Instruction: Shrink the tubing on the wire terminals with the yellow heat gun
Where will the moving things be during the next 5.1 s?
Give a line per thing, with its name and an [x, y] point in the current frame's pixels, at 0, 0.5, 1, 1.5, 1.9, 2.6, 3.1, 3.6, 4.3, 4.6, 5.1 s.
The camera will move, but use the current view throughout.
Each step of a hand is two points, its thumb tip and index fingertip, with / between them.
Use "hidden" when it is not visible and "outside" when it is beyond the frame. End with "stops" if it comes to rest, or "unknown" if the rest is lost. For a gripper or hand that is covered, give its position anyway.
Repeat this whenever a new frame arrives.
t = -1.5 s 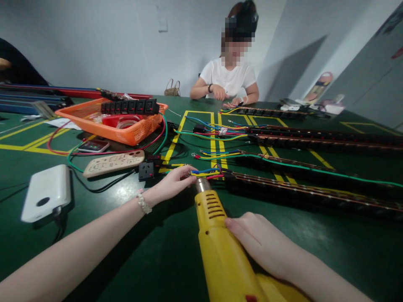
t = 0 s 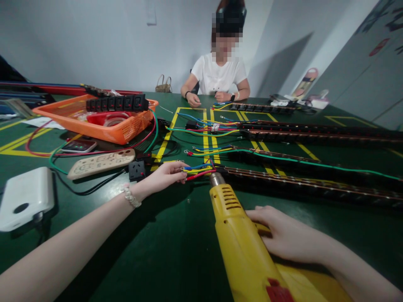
yellow heat gun: [242, 245] [238, 233] [227, 237] [212, 238] [213, 237] [218, 235] [238, 233] [240, 232] [220, 237] [219, 235] [219, 232]
left hand: [189, 174]/[192, 170] [190, 170]/[181, 179] stops
right hand: [252, 236]/[239, 231] [253, 220]/[242, 222] [238, 221]/[236, 223] [224, 223]/[222, 223] [222, 223]/[220, 225] [230, 225]/[226, 227] [254, 220]/[248, 226] [261, 216]/[238, 199] [236, 223]/[207, 191] [233, 224]/[204, 191] [237, 227]/[205, 191]

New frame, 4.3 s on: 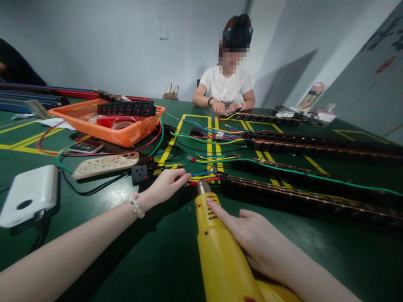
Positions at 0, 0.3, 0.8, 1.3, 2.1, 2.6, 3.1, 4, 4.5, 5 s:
yellow heat gun: [220, 252] [219, 249] [220, 246] [219, 243] [219, 243] [210, 247] [237, 240] [235, 239] [235, 238] [227, 242]
right hand: [238, 237]/[209, 200] [235, 238]/[206, 200] [240, 241]/[207, 200] [240, 241]/[208, 199] [237, 240]/[208, 201] [230, 243]/[200, 204] [254, 232]/[227, 199] [257, 235]/[226, 199] [253, 234]/[226, 199] [249, 243]/[220, 207]

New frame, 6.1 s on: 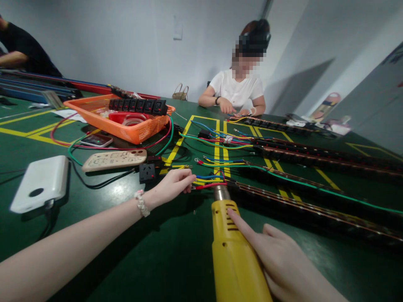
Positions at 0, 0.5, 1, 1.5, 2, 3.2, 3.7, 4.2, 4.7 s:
yellow heat gun: [234, 254] [243, 252] [242, 254] [210, 261] [218, 257] [224, 254] [215, 255] [235, 252] [237, 250]
right hand: [258, 247]/[230, 210] [262, 246]/[239, 207] [259, 250]/[236, 207] [235, 276]/[204, 223] [248, 260]/[215, 214] [242, 255]/[238, 259] [240, 258]/[232, 259] [255, 246]/[248, 252] [254, 249]/[247, 254]

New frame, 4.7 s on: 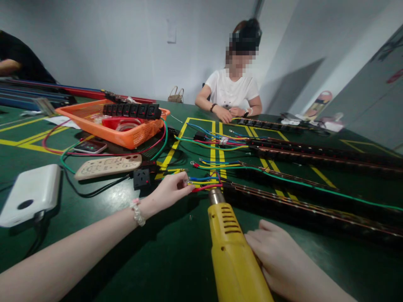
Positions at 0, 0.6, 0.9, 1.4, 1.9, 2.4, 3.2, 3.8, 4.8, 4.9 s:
yellow heat gun: [234, 254] [214, 257] [233, 255] [234, 257] [233, 260] [206, 263] [238, 258] [238, 257] [236, 256] [231, 258]
right hand: [251, 253]/[245, 259] [236, 257]/[231, 260] [250, 248]/[244, 254] [252, 249]/[248, 253] [249, 252]/[247, 253] [228, 260]/[225, 257] [260, 249]/[257, 256] [258, 246]/[253, 251] [257, 254]/[245, 254] [254, 257]/[241, 254]

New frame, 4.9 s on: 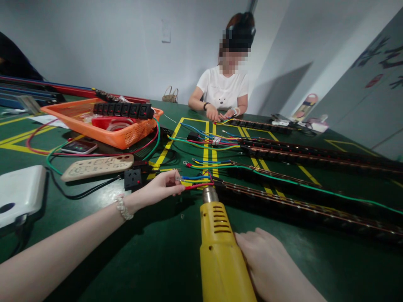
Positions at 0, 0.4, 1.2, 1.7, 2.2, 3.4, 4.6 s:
yellow heat gun: [222, 254] [221, 256] [199, 258] [216, 255] [226, 254] [215, 261] [228, 263]
left hand: [188, 188]/[179, 186] [186, 187]/[179, 185] [186, 188]/[179, 185] [184, 189]/[177, 185] [184, 189]/[178, 185] [184, 185]/[180, 183] [180, 184]/[181, 183]
right hand: [243, 253]/[231, 250] [242, 252]/[230, 250] [231, 260]/[199, 210] [242, 245]/[212, 206] [249, 249]/[222, 206] [236, 245]/[209, 205] [246, 246]/[219, 204]

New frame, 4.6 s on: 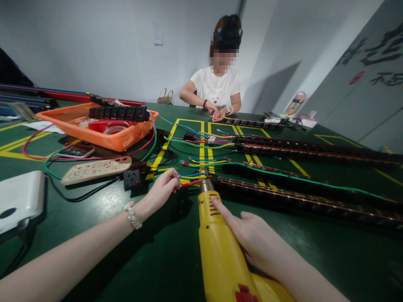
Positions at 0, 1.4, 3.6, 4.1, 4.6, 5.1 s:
yellow heat gun: [225, 250] [195, 222] hidden hidden [224, 253] [218, 251]
right hand: [242, 235]/[215, 197] [213, 255]/[192, 206] unknown

